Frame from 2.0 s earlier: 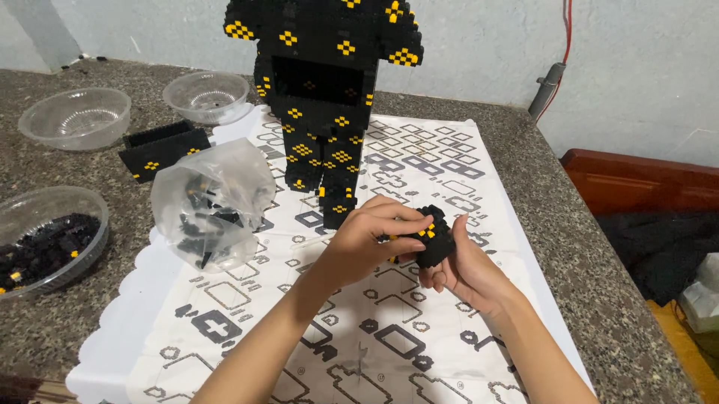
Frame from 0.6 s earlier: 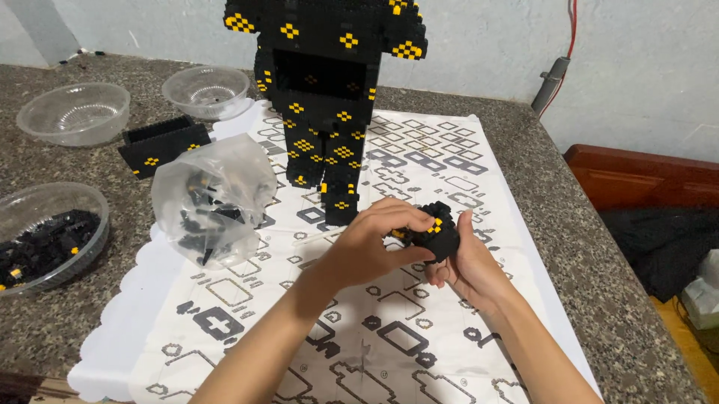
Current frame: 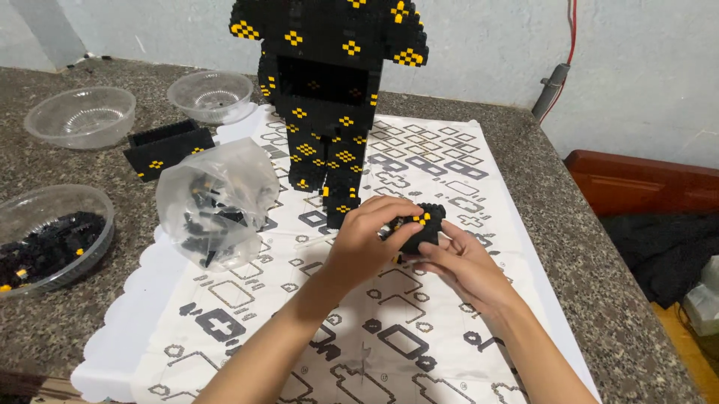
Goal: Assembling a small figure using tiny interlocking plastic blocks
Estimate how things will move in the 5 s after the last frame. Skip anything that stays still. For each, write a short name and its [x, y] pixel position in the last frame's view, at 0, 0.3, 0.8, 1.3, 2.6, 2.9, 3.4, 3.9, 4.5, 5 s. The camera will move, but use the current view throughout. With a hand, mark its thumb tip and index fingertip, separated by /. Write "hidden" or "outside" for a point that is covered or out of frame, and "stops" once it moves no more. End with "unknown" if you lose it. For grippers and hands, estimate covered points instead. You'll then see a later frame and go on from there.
small black block assembly with yellow accents: [421, 229] [422, 229] [423, 228] [445, 221] [454, 229] [448, 230] [444, 232] [445, 231] [442, 234] [439, 237]
small white plastic hammer: hidden hidden hidden [360, 230] [431, 229] [414, 216] [412, 222] [398, 207] [390, 211] [416, 230]
left hand: [417, 226]/[423, 213] [417, 223]/[421, 216] [419, 223]/[422, 220] [345, 240]/[337, 239] [407, 252]/[397, 270] [396, 256]/[402, 236] [391, 253]/[399, 263] [374, 241]/[395, 236] [376, 242]/[396, 236] [398, 259]/[406, 277]
right hand: [420, 245]/[415, 220] [414, 252]/[416, 220] [416, 250]/[416, 223] [426, 242]/[432, 227] [419, 250]/[431, 215] [415, 247]/[429, 216] [417, 245]/[433, 218] [422, 243]/[433, 226] [423, 248]/[435, 213] [425, 259]/[434, 213]

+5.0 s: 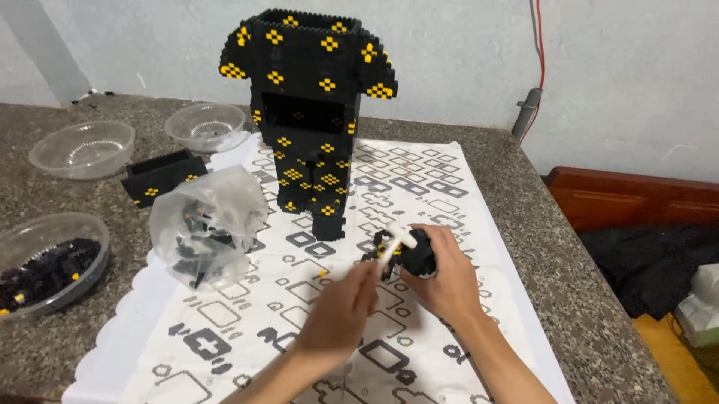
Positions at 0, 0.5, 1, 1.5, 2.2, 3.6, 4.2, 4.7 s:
small white plastic hammer: [392, 247] [360, 224] [361, 216] [381, 216] [339, 210] [346, 223] [383, 239] [376, 230]
left hand: [376, 274]/[384, 292] [356, 258]/[375, 254] [356, 251]/[376, 258] [402, 273]/[377, 253] [341, 241]/[354, 257] [346, 254]/[351, 222] [375, 273]/[383, 246] [368, 262]/[381, 234]
right hand: [405, 274]/[411, 230] [405, 273]/[412, 227] [407, 271]/[416, 220] [398, 280]/[441, 200] [403, 260]/[409, 223] [397, 274]/[407, 223] [395, 270]/[416, 225] [403, 279]/[413, 230]

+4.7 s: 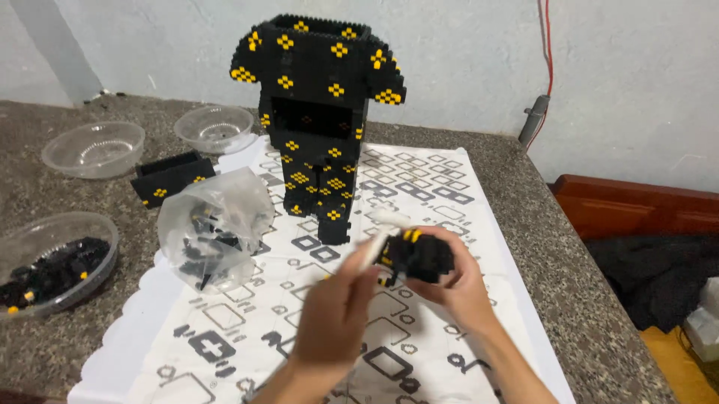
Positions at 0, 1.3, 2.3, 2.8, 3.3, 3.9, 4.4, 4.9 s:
small black block assembly with yellow accents: [422, 255] [475, 290] [457, 260] [444, 247] [439, 243] [430, 245] [428, 238] [431, 237]
small white plastic hammer: [382, 237] [386, 222] [419, 244] [404, 220] [392, 210] [391, 219] [395, 226] [384, 214]
left hand: [374, 269]/[386, 240] [374, 230]/[382, 224] [408, 249]/[417, 237] [392, 226]/[402, 218] [379, 222]/[391, 221] [386, 225]/[392, 223] [389, 230]/[396, 224] [379, 229]/[383, 223]
right hand: [407, 285]/[418, 237] [502, 281]/[443, 265] [472, 237]/[424, 254] [466, 225]/[425, 242] [461, 226]/[425, 239] [450, 241]/[423, 233] [418, 257]/[434, 227] [449, 238]/[429, 226]

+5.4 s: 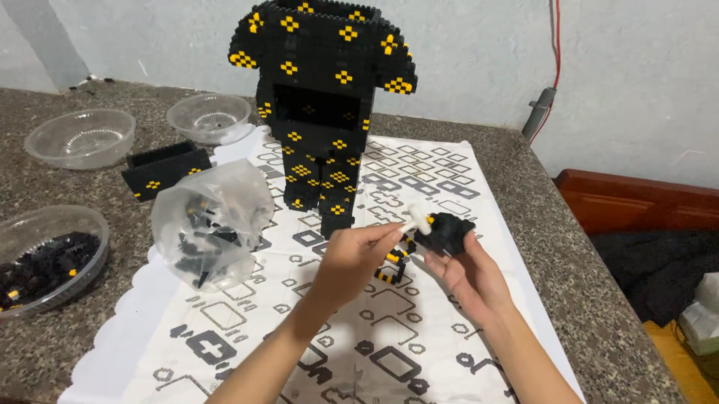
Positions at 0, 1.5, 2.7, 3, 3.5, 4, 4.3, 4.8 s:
small black block assembly with yellow accents: [444, 233] [421, 241] stops
left hand: [398, 231]/[406, 228] [414, 262]/[410, 211] [397, 248]/[409, 210] [404, 244]/[402, 234] [399, 245]/[398, 240] [403, 245]/[402, 238] [408, 244]/[406, 236] [404, 240]/[404, 240]
right hand: [470, 231]/[442, 224] [414, 269]/[458, 256] [407, 270]/[434, 235] [410, 270]/[436, 236] [410, 274]/[430, 241] [409, 275]/[435, 241] [406, 274]/[438, 233] [406, 274]/[441, 237]

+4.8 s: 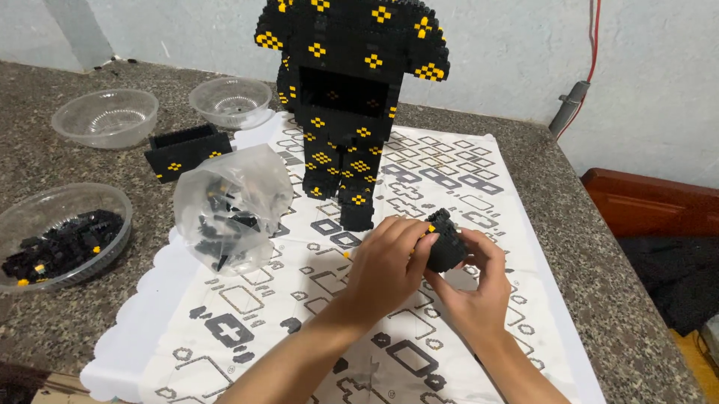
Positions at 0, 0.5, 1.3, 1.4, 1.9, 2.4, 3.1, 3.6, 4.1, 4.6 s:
left hand: [430, 234]/[429, 234] [433, 232]/[438, 229] [430, 236]/[442, 223] [428, 240]/[437, 223] [428, 241]/[433, 226] [425, 243]/[425, 229] [421, 240]/[425, 228] [431, 237]/[439, 224] [426, 246]/[433, 238] [423, 250]/[430, 241]
right hand: [427, 269]/[467, 233] [429, 267]/[471, 230] [431, 265]/[471, 225] [433, 265]/[465, 224] [430, 264]/[461, 226] [432, 263]/[455, 232] [433, 265]/[454, 240] [431, 265]/[467, 226] [424, 272]/[456, 228] [426, 275]/[454, 229]

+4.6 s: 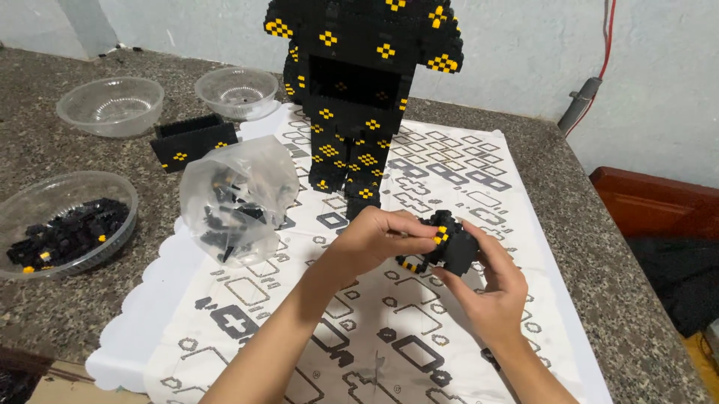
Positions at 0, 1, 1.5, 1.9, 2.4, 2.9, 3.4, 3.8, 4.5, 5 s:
small black block assembly with yellow accents: [452, 242] [459, 236] [463, 223] [466, 228] [460, 238] [462, 230] [466, 231] [456, 240] [488, 248] [488, 249]
left hand: [432, 245]/[439, 237] [442, 230]/[447, 225] [439, 222]/[449, 214] [439, 223]/[456, 215] [463, 253]/[463, 223] [453, 233]/[453, 208] [454, 244]/[457, 204] [440, 225]/[450, 213] [460, 264]/[463, 250] [459, 257]/[469, 252]
right hand: [435, 270]/[465, 225] [441, 256]/[473, 228] [446, 261]/[515, 212] [446, 256]/[490, 209] [441, 257]/[486, 212] [444, 260]/[508, 196] [439, 262]/[471, 204] [427, 268]/[463, 209] [484, 255]/[501, 219] [478, 239]/[498, 224]

